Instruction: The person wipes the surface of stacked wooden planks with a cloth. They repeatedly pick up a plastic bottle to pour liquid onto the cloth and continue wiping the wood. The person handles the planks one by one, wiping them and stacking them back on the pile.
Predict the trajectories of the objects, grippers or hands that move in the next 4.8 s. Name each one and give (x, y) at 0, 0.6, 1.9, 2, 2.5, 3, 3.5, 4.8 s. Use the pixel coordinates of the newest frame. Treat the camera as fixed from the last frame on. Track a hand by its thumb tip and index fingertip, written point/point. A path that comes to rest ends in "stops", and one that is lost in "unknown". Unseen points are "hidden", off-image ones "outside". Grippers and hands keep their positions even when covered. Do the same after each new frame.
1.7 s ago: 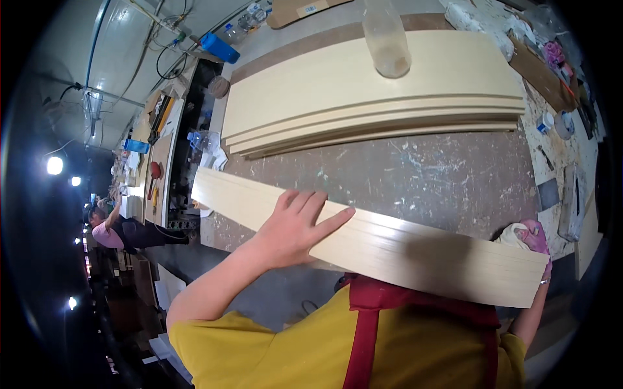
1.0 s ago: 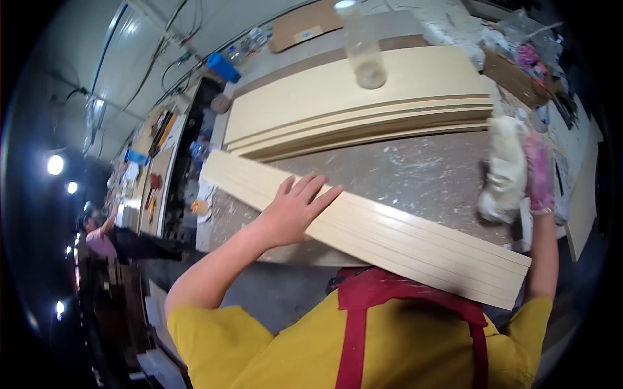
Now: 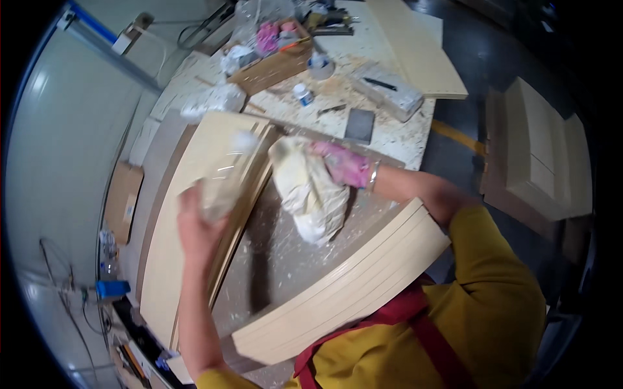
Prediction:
white cloth: (309, 190) (292, 190) (300, 194) (300, 197) (318, 129) (319, 121) (453, 175) (427, 196)
clear plastic bottle: (226, 178) (230, 195) (233, 200) (236, 199) (255, 149) (265, 146) stops
bundle of wooden planks: (341, 289) (341, 289) (341, 289) (341, 289) (341, 289) (341, 289) (339, 265) (321, 273)
left hand: (227, 213)/(202, 180) (205, 215)/(212, 183) (202, 215)/(211, 190) (209, 216)/(214, 189) (271, 163)/(246, 146) (301, 234)/(265, 196) (355, 313)/(345, 251) (356, 317)/(328, 260)
right hand: (306, 147)/(297, 152) (294, 155)/(277, 161) (298, 159)/(286, 166) (298, 159)/(287, 166) (341, 106)/(330, 97) (338, 102)/(334, 92) (472, 158)/(463, 151) (400, 212)/(400, 192)

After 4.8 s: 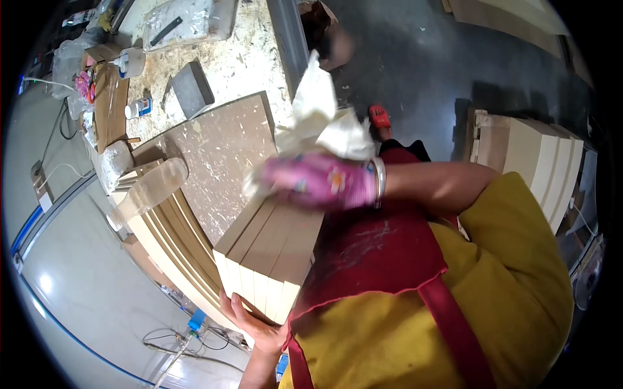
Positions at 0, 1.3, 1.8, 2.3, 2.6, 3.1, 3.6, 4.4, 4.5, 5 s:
white cloth: (316, 131) (314, 177) (329, 146) (342, 148) (356, 150) (313, 174) (321, 156) (317, 165) (314, 161) (305, 179)
bundle of wooden planks: (265, 263) (261, 277) (256, 259) (253, 255) (259, 254) (265, 267) (268, 261) (276, 257) (272, 266) (265, 259)
left hand: (299, 311)/(231, 295) (297, 313)/(231, 295) (290, 312)/(228, 293) (290, 309)/(226, 292) (302, 327)/(219, 288) (297, 288)/(244, 261) (300, 292)/(230, 259) (309, 302)/(229, 263) (307, 304)/(227, 265) (308, 297)/(229, 262)
right hand: (279, 193)/(254, 179) (307, 247)/(279, 238) (330, 188)/(320, 175) (317, 198)/(307, 183) (335, 119)/(327, 98) (302, 244)/(277, 230) (303, 227)/(279, 209) (304, 157)/(293, 148) (314, 218)/(300, 207) (323, 201)/(306, 195)

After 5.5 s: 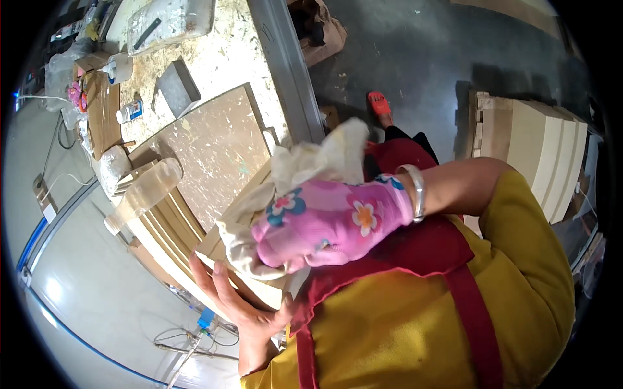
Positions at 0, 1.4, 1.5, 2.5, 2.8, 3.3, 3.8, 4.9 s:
white cloth: (287, 175) (285, 158) (287, 157) (307, 140) (322, 123) (293, 147) (228, 163) (226, 151)
clear plastic bottle: (146, 193) (146, 193) (146, 193) (146, 193) (146, 193) (146, 193) (146, 193) (161, 218)
bundle of wooden planks: (255, 282) (262, 248) (262, 248) (265, 245) (264, 251) (263, 253) (267, 265) (267, 265)
left hand: (289, 289)/(214, 261) (301, 294)/(209, 259) (301, 293)/(209, 258) (301, 298)/(211, 261) (301, 302)/(213, 265) (303, 303)/(206, 268) (200, 253)/(189, 224) (165, 232)/(150, 205)
right hand: (302, 248)/(271, 249) (294, 178)/(288, 167) (296, 173)/(292, 163) (297, 118)/(288, 112) (288, 182)/(273, 168) (300, 142)/(289, 128) (236, 172)/(223, 150) (221, 144)/(207, 126)

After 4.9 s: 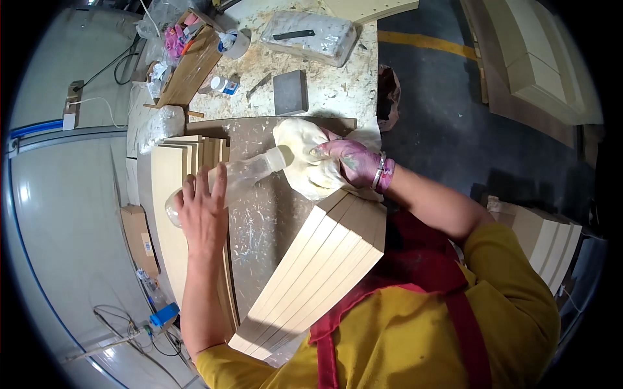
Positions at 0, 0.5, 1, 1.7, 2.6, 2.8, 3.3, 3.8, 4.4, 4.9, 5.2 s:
white cloth: (310, 160) (316, 163) (320, 151) (368, 153) (381, 169) (330, 197) (369, 178) (388, 179) (408, 190) (375, 168) (354, 178)
clear plastic bottle: (229, 181) (231, 179) (225, 122) (222, 132) stops
bundle of wooden planks: (316, 265) (316, 265) (316, 265) (314, 254) (309, 274) (307, 277) (294, 278) (302, 262) (309, 255) stops
left hand: (215, 199)/(222, 165) (214, 186)/(232, 158) (243, 133)/(216, 117) (340, 307)/(271, 244) (337, 307)/(263, 257) (331, 309)/(268, 262) (329, 307)/(262, 259) (330, 308)/(262, 259) (329, 309)/(254, 260) stops
right hand: (313, 152)/(301, 133) (318, 141)/(304, 137) (332, 135)/(319, 130) (378, 138)/(360, 124) (356, 215)/(338, 194) (361, 231)/(344, 201) (364, 235)/(352, 214) (377, 232)/(366, 217) (398, 183)/(395, 177) (374, 190)/(366, 181) (364, 197)/(357, 188)

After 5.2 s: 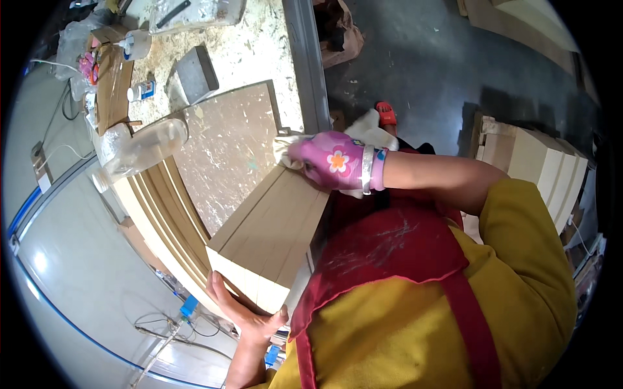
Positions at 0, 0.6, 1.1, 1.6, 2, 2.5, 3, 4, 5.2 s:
white cloth: (290, 151) (362, 135) (297, 146) (318, 156) (319, 162) (364, 142) (353, 189) (340, 143) (234, 126)
clear plastic bottle: (144, 152) (144, 152) (144, 152) (144, 152) (144, 152) (144, 152) (144, 152) (144, 152) (193, 169)
bundle of wooden planks: (261, 251) (259, 249) (260, 249) (264, 249) (259, 245) (254, 247) (264, 238) (266, 229) (269, 250)
left hand: (288, 307)/(208, 274) (288, 307)/(209, 273) (290, 307)/(208, 273) (292, 307)/(210, 274) (289, 308)/(207, 275) (286, 303)/(211, 270) (288, 290)/(245, 270) (292, 283)/(273, 263) (202, 182)/(171, 156)
right hand: (308, 172)/(297, 161) (310, 168)/(302, 161) (317, 160)/(304, 153) (333, 182)/(318, 168) (335, 179)/(327, 173) (326, 185)/(322, 175) (330, 166)/(321, 167) (339, 121)/(332, 115) (228, 136)/(222, 91)

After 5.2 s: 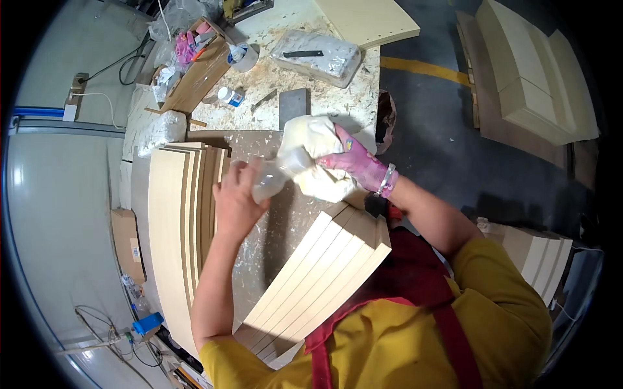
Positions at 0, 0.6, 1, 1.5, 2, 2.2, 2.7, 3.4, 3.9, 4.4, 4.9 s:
white cloth: (319, 158) (321, 161) (324, 162) (389, 142) (418, 193) (390, 197) (382, 197) (401, 202) (394, 236) (383, 230) (384, 229)
clear plastic bottle: (270, 176) (227, 166) (240, 163) (222, 128) (236, 131) stops
bundle of wooden planks: (313, 274) (313, 274) (313, 274) (313, 274) (313, 274) (305, 285) (306, 256) (309, 253) stops
left hand: (261, 195)/(252, 157) (225, 170)/(248, 140) (238, 166)/(259, 140) (231, 127)/(202, 116) (344, 291)/(305, 216) (350, 282)/(336, 238) (349, 278)/(338, 247) (354, 278)/(336, 247) (350, 280)/(335, 247) (354, 278)/(340, 247) (348, 280)/(339, 249)
right hand: (318, 161)/(316, 130) (332, 166)/(320, 133) (333, 163)/(321, 134) (410, 131)/(399, 113) (434, 179)/(415, 166) (396, 245)/(389, 222) (371, 237)/(368, 217) (394, 207)/(385, 198) (375, 221)/(365, 211) (372, 216)/(366, 203) (372, 215)/(363, 202)

